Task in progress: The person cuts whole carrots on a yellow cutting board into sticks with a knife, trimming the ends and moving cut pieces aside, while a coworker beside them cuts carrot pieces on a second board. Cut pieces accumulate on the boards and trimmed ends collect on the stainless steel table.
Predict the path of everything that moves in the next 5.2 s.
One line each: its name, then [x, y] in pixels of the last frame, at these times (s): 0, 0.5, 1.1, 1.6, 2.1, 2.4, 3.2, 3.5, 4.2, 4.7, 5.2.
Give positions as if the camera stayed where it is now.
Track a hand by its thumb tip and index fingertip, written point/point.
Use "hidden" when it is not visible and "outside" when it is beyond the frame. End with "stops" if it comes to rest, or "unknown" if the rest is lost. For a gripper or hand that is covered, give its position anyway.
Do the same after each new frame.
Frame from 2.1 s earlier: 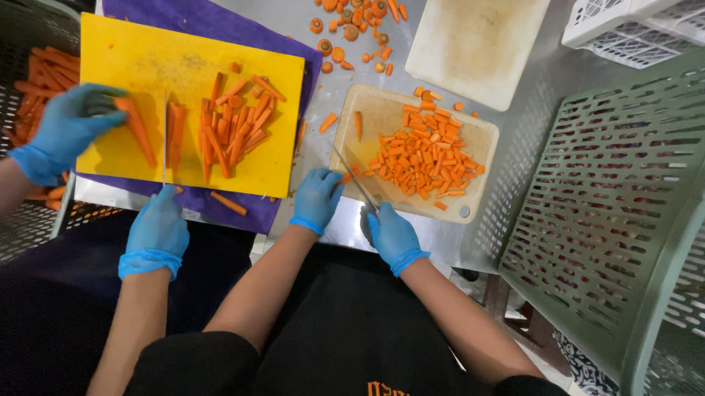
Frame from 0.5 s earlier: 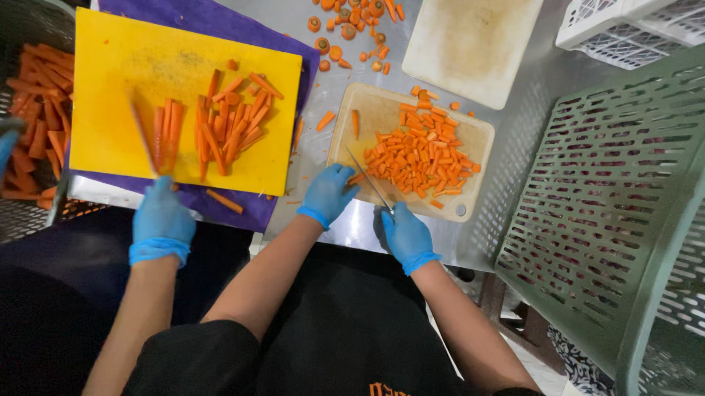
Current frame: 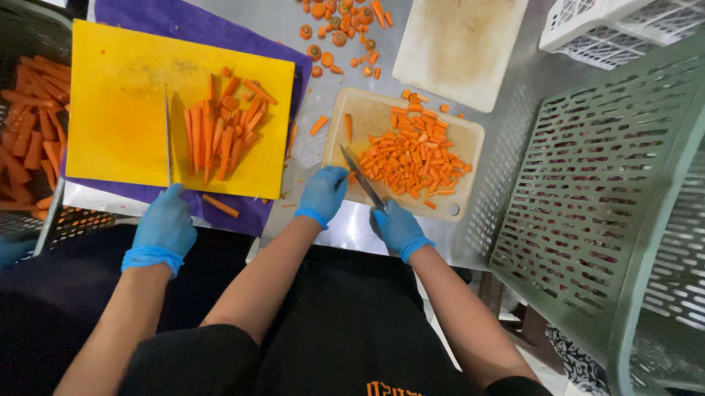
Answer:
red-handled knife: [365, 181] [375, 185] [358, 184] [502, 190] [499, 183] [499, 180] [481, 191] stops
beige cutting board: [403, 154] [403, 154] [403, 154] [403, 154] [403, 154] [403, 154] [391, 192] [407, 220] [388, 313] [372, 240] [390, 306]
pile of chopped carrots: [414, 156] [414, 156] [414, 156] [414, 156] [414, 156] [414, 156] [396, 193] [419, 228] [398, 309] [355, 218] hidden
short carrot stick: [318, 125] [318, 125] [318, 125] [318, 125] [326, 131] [324, 127] [318, 114] [317, 105] hidden hidden hidden
tapered carrot piece: [348, 126] [348, 126] [348, 126] [348, 126] [348, 126] [346, 129] [319, 120] [309, 117] hidden hidden hidden
left hand: [346, 180]/[347, 174] [339, 173]/[336, 170] [339, 173]/[334, 172] [370, 196]/[376, 175] [329, 132]/[325, 121] [345, 138]/[334, 118] [320, 125]/[313, 105] [294, 136]/[289, 120] [271, 335]/[273, 328] [246, 382]/[245, 377] [266, 344]/[264, 344]
right hand: [377, 209]/[388, 210] [382, 216]/[393, 216] [364, 208]/[371, 210] [485, 217]/[500, 209] [462, 202]/[468, 197] [461, 197]/[464, 197] [427, 235]/[419, 220] [450, 277]/[441, 254] [440, 316]/[426, 300] [381, 210]/[375, 196] [411, 282]/[408, 266]

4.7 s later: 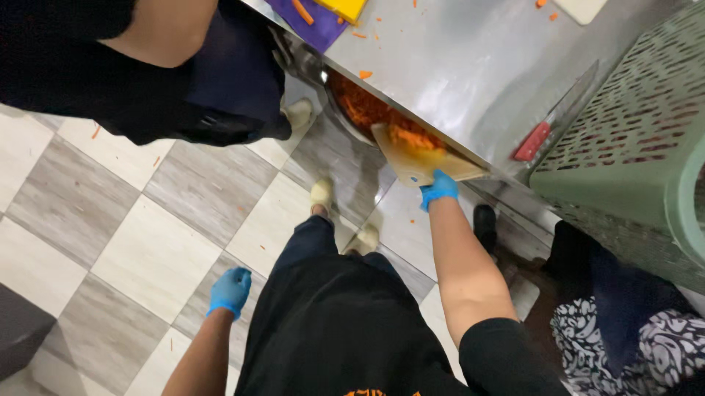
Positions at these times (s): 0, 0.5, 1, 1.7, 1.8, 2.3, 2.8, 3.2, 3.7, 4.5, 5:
red-handled knife: [553, 116] [553, 116] [553, 116] [553, 116] [553, 116] [553, 116] [553, 116] [553, 116] [553, 116] [558, 92] [554, 97]
beige cutting board: [424, 160] [419, 226] [437, 280] [441, 259] [444, 253] [477, 173] [446, 78] stops
left hand: [249, 268]/[249, 267] [279, 243]/[277, 246] [303, 287]/[315, 299] [302, 304]/[299, 302] [302, 296]/[297, 291] [319, 240]/[314, 237] [309, 218]/[304, 216] [309, 208]/[305, 208] [331, 149]/[329, 149] [360, 65]/[351, 43] [324, 20]/outside
right hand: [436, 154]/[434, 143] [438, 239]/[439, 227] [449, 287]/[446, 276] [477, 274]/[471, 261] [494, 276]/[487, 260] [541, 223]/[524, 209] [528, 141]/[525, 154] [489, 124]/[494, 121] [514, 121]/[525, 118] [507, 125]/[518, 124] [503, 132]/[516, 131]

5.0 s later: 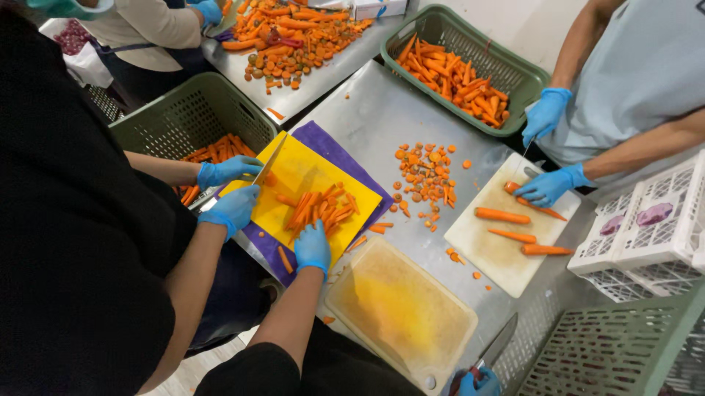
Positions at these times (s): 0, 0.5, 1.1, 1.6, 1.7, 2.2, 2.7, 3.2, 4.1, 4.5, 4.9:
red-handled knife: [493, 350] [493, 352] [489, 351] [449, 346] [448, 346] [426, 336] [427, 331] [435, 332] [423, 336] [423, 334] [411, 325]
small bunch of carrot sticks: [308, 220] [356, 277] [368, 308] [379, 314] [380, 314] [389, 325] [384, 314] [403, 315] [401, 321] stops
left hand: [319, 234]/[316, 218] [352, 291]/[354, 285] [367, 298]/[352, 289] [369, 328]/[373, 316] [373, 321]/[375, 315] [381, 328]/[384, 326] [365, 313]/[372, 308] [394, 324]/[393, 313] [391, 334]/[392, 323] [397, 330]/[394, 320] [389, 328]/[387, 323]
right hand: [468, 346]/[480, 345] [469, 379]/[482, 380] [477, 393]/[485, 383] [436, 384]/[442, 382] [434, 382]/[441, 382] [416, 381]/[422, 366] [416, 371]/[422, 359] [428, 377]/[431, 357] [415, 383]/[421, 367] [418, 381]/[423, 363] [404, 377]/[412, 369]

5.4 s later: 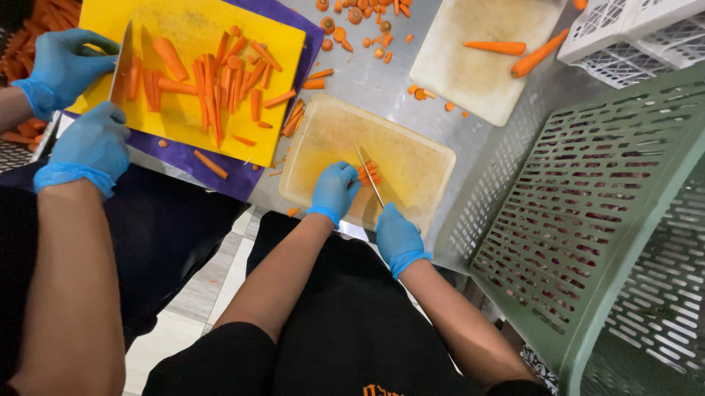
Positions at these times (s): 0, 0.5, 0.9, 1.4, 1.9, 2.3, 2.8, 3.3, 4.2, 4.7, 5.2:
red-handled knife: [372, 181] [363, 168] [368, 170] [355, 181] [352, 183] [357, 178] [364, 178] [401, 167] [397, 167] [380, 171] [388, 161]
small bunch of carrot sticks: [368, 174] [367, 171] [369, 169] [363, 172] [362, 172] [365, 171] [365, 170] [368, 167] [364, 168] [369, 167] [389, 155]
left hand: [358, 184]/[354, 181] [356, 180]/[351, 175] [354, 176]/[345, 167] [341, 183]/[338, 175] [339, 185]/[337, 180] [339, 189]/[335, 174] [336, 187]/[332, 176] [333, 169]/[330, 163] [330, 180]/[324, 173] [341, 181]/[344, 175] [294, 150]/[281, 138]
right hand: [383, 220]/[388, 218] [376, 208]/[379, 201] [378, 204]/[380, 194] [368, 220]/[374, 214] [364, 220]/[372, 218] [372, 208]/[379, 205] [374, 213]/[381, 211] [404, 200]/[411, 196] [398, 199]/[403, 204] [388, 205]/[396, 208] [390, 194]/[396, 199]

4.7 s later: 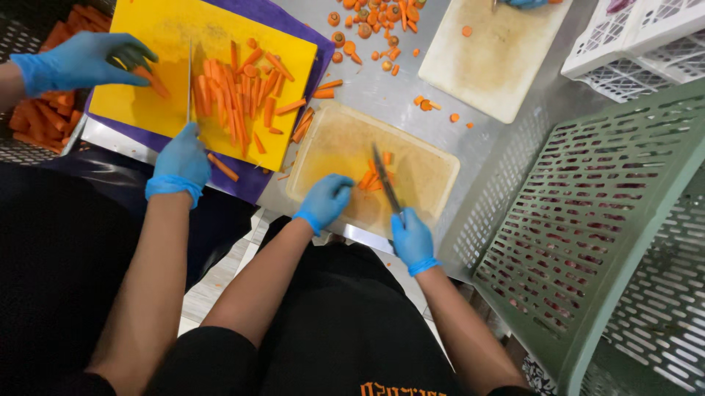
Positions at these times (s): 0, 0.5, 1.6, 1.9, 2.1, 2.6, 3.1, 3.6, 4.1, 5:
red-handled knife: [387, 181] [395, 171] [396, 177] [407, 178] [408, 176] [411, 175] [413, 171] [413, 173] [394, 161] [395, 175]
small bunch of carrot sticks: [376, 176] [394, 165] [418, 165] stops
handful of carrot sticks: hidden hidden [328, 154] [354, 175] [357, 177] [342, 169] [342, 171] [350, 174] [360, 169] [360, 172]
left hand: [348, 190]/[351, 184] [303, 158]/[291, 146] [326, 172]/[316, 157] [334, 185]/[334, 169] [339, 193]/[347, 160] [374, 189]/[376, 182] [372, 183]/[368, 167] [338, 199]/[337, 197] [359, 191]/[354, 151] [372, 186]/[364, 146]
right hand: [394, 215]/[402, 218] [396, 204]/[401, 209] [403, 211]/[408, 213] [411, 210]/[419, 209] [411, 210]/[420, 210] [412, 207]/[420, 207] [415, 203]/[423, 206] [416, 205]/[424, 208] [401, 197]/[407, 192] [399, 210]/[406, 208]

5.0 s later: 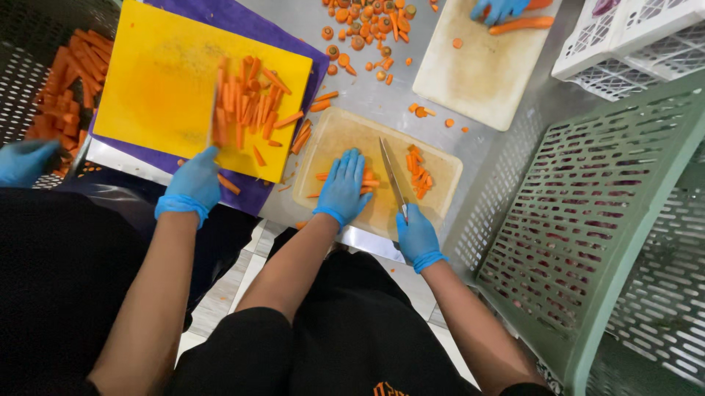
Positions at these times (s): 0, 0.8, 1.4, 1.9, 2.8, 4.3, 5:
red-handled knife: [393, 181] [371, 163] [363, 145] [384, 187] [370, 184] [374, 180] [372, 165]
handful of carrot sticks: [358, 180] [349, 180] [354, 180] [356, 180] [352, 178] [370, 180] [371, 173]
left hand: [370, 193]/[361, 154] [336, 192]/[331, 187] [348, 193]/[343, 187] [351, 204]/[346, 193] [348, 198]/[340, 187] [365, 197]/[361, 179] [365, 187]/[360, 168]
right hand: [398, 216]/[405, 214] [373, 200]/[382, 195] [370, 187]/[378, 176] [388, 223]/[395, 212] [372, 223]/[377, 217] [378, 217]/[391, 212] [377, 208]/[384, 206]

